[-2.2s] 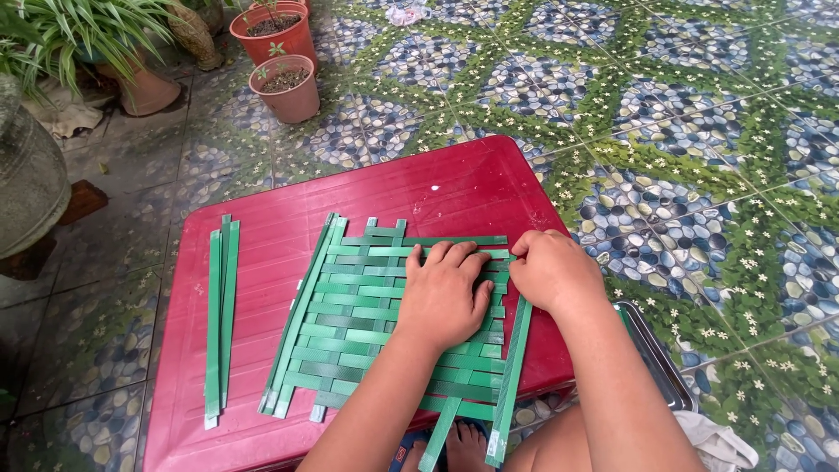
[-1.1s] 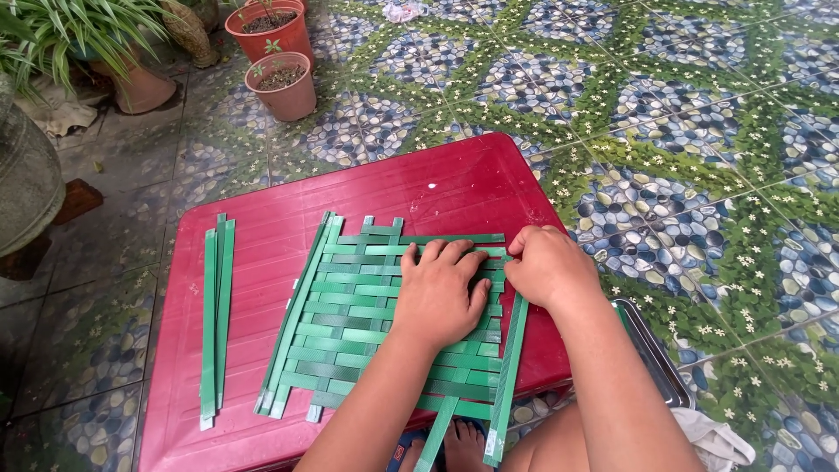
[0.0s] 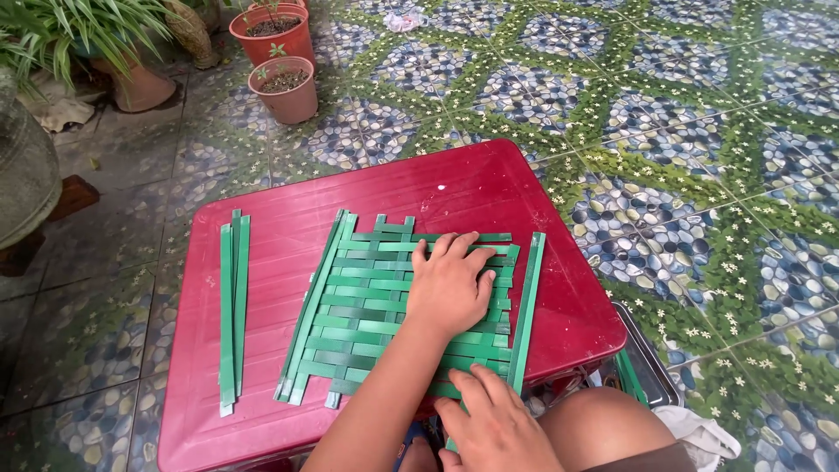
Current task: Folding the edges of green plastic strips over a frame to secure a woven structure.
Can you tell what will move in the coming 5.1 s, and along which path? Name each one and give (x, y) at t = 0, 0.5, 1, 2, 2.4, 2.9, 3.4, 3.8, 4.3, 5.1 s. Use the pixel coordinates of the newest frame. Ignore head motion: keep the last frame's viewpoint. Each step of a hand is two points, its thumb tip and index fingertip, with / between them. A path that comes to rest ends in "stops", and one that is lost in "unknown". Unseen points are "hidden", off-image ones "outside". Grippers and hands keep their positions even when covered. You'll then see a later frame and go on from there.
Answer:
woven green plastic strip panel: (405, 319) (412, 315) (413, 316) (414, 315) (416, 313) (418, 312) (415, 311) (420, 314) (387, 317) (368, 315)
left hand: (490, 273)/(491, 254) (488, 243)/(488, 228) (485, 235)/(485, 231) (484, 238)/(489, 236) (510, 231)/(489, 237) (508, 231)/(515, 210) (496, 228)/(488, 228) (441, 219)/(439, 197) (307, 323)/(282, 288) (298, 294)/(286, 260)
right hand: (454, 453)/(445, 407) (453, 449)/(449, 411) (454, 435)/(459, 416) (474, 433)/(461, 415) (475, 434)/(465, 415) (476, 419)/(474, 417) (459, 422)/(461, 418) (503, 368)/(486, 344) (487, 309)/(496, 284) (411, 276)/(408, 248)

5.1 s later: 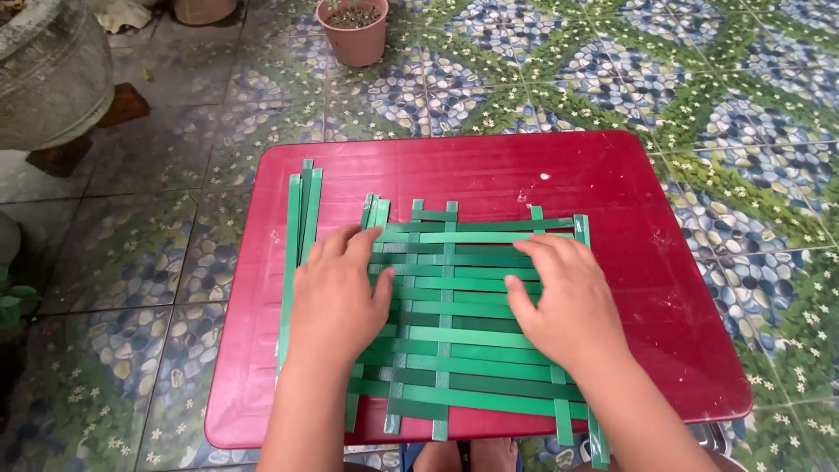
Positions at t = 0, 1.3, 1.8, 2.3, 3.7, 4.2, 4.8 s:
woven green plastic strip panel: (467, 319) (498, 259) (530, 252) (529, 270) (492, 300) (485, 300) (494, 303)
left hand: (384, 274)/(374, 231) (361, 229)/(373, 211) (346, 257)/(348, 224) (350, 255)/(349, 240) (359, 235)/(360, 245) (355, 234)/(358, 251) (362, 235)/(362, 243)
right hand: (516, 280)/(517, 246) (637, 224)/(624, 205) (726, 240)/(716, 187) (823, 316)/outside (486, 307)/(484, 228) (495, 302)/(474, 228) (495, 302)/(478, 229)

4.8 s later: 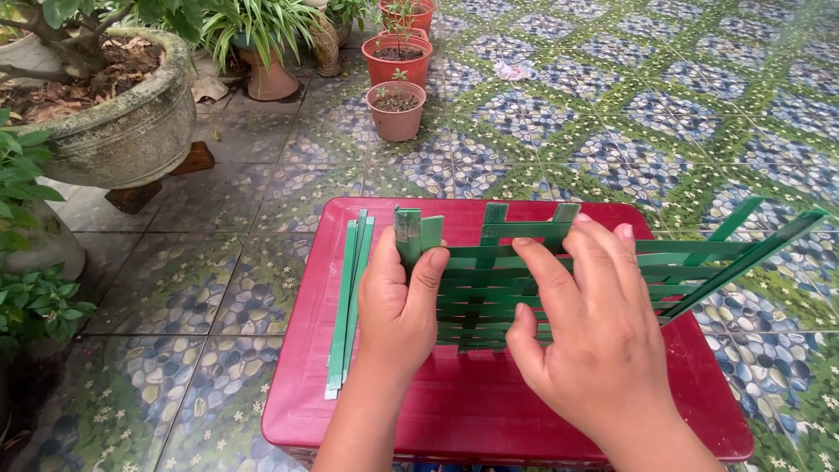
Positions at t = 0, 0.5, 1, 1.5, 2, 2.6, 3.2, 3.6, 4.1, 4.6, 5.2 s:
woven green plastic strip panel: (534, 288) (535, 286) (547, 288) (543, 287) (550, 288) (552, 292) (554, 288) (559, 289) (565, 292) (570, 280) (703, 286)
left hand: (439, 249)/(434, 258) (412, 270)/(433, 233) (446, 292)/(438, 260) (388, 296)/(433, 286) (404, 299)/(432, 286) (404, 309)/(428, 296) (414, 313)/(437, 299) (417, 332)/(434, 319) (415, 318)/(438, 319) (440, 303)/(432, 291) (594, 344)/(565, 330)
right hand: (530, 301)/(522, 245) (533, 301)/(522, 243) (759, 294)/(801, 263) (671, 298)/(675, 283) (670, 300)/(673, 273) (671, 300)/(674, 273) (674, 301)/(676, 275) (677, 299)/(679, 275) (682, 300)/(683, 275) (687, 296)/(688, 275) (750, 298)/(737, 247)

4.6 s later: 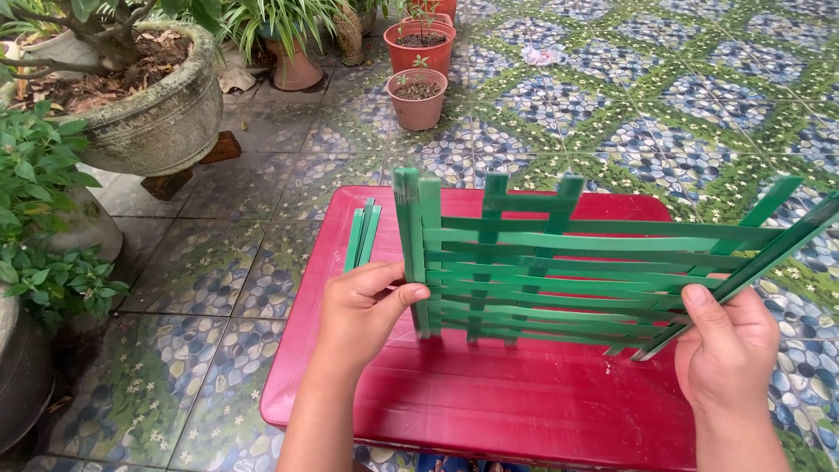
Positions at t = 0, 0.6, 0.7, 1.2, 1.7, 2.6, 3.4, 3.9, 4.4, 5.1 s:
woven green plastic strip panel: (564, 271) (697, 280) (697, 279) (683, 274) (647, 260) (579, 254) (575, 254) (575, 253) (574, 252) (612, 260)
left hand: (426, 291)/(419, 278) (553, 337)/(521, 321) (550, 339)/(517, 327) (527, 314)/(504, 307) (498, 289)/(476, 289) (435, 275)/(420, 267) (435, 279)/(429, 264) (434, 280)/(440, 271) (438, 280)/(433, 265) (453, 286)/(442, 284)
right hand: (695, 293)/(699, 270) (763, 297)/(754, 241) (765, 299)/(742, 279) (755, 296)/(747, 248) (750, 290)/(759, 256) (702, 283)/(714, 264) (700, 283)/(712, 253) (695, 284)/(711, 253) (692, 285)/(706, 254) (727, 291)/(743, 264)

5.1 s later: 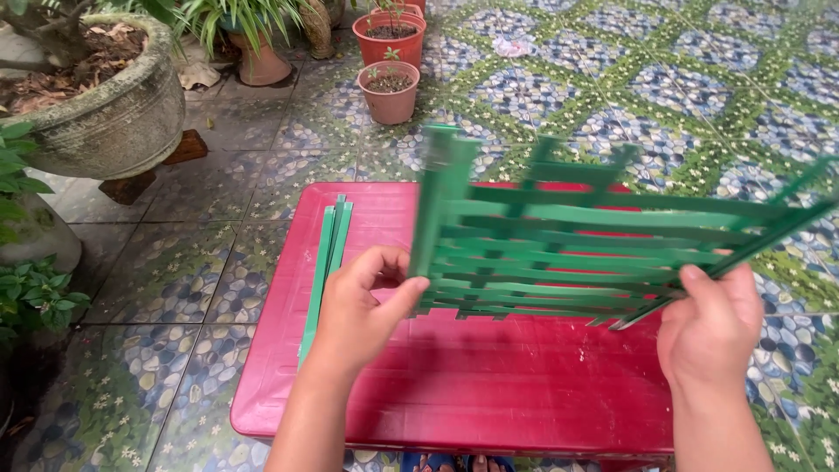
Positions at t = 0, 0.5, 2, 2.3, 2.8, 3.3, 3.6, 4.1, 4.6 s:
woven green plastic strip panel: (577, 249) (703, 321) (626, 257) (563, 245) (549, 249) stops
left hand: (421, 282)/(409, 281) (550, 367)/(548, 362) (471, 288)/(456, 271) (395, 268)/(402, 247) (384, 273)/(385, 271) (392, 266)/(410, 259) (391, 272)/(411, 254) (408, 275)/(413, 268) (406, 278)/(391, 293)
right hand: (687, 274)/(701, 247) (727, 284)/(698, 266) (703, 282)/(715, 266) (691, 272)/(698, 255) (677, 270)/(681, 267) (682, 268)/(685, 270) (684, 268)/(685, 251) (684, 269)/(686, 252) (683, 267)/(685, 259)

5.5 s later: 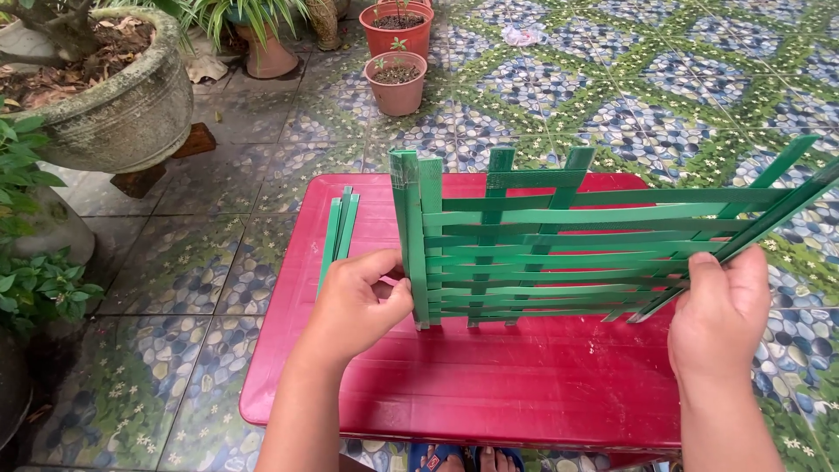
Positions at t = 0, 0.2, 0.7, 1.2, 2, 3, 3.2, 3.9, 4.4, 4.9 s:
left hand: (403, 285)/(418, 288) (408, 283)/(417, 285) (399, 277)/(378, 293) (401, 280)/(383, 293) (395, 284)/(388, 287) (431, 259)/(439, 232) (432, 259)/(440, 251) (410, 247)/(410, 237) (410, 251)/(414, 245) (395, 258)/(410, 246)

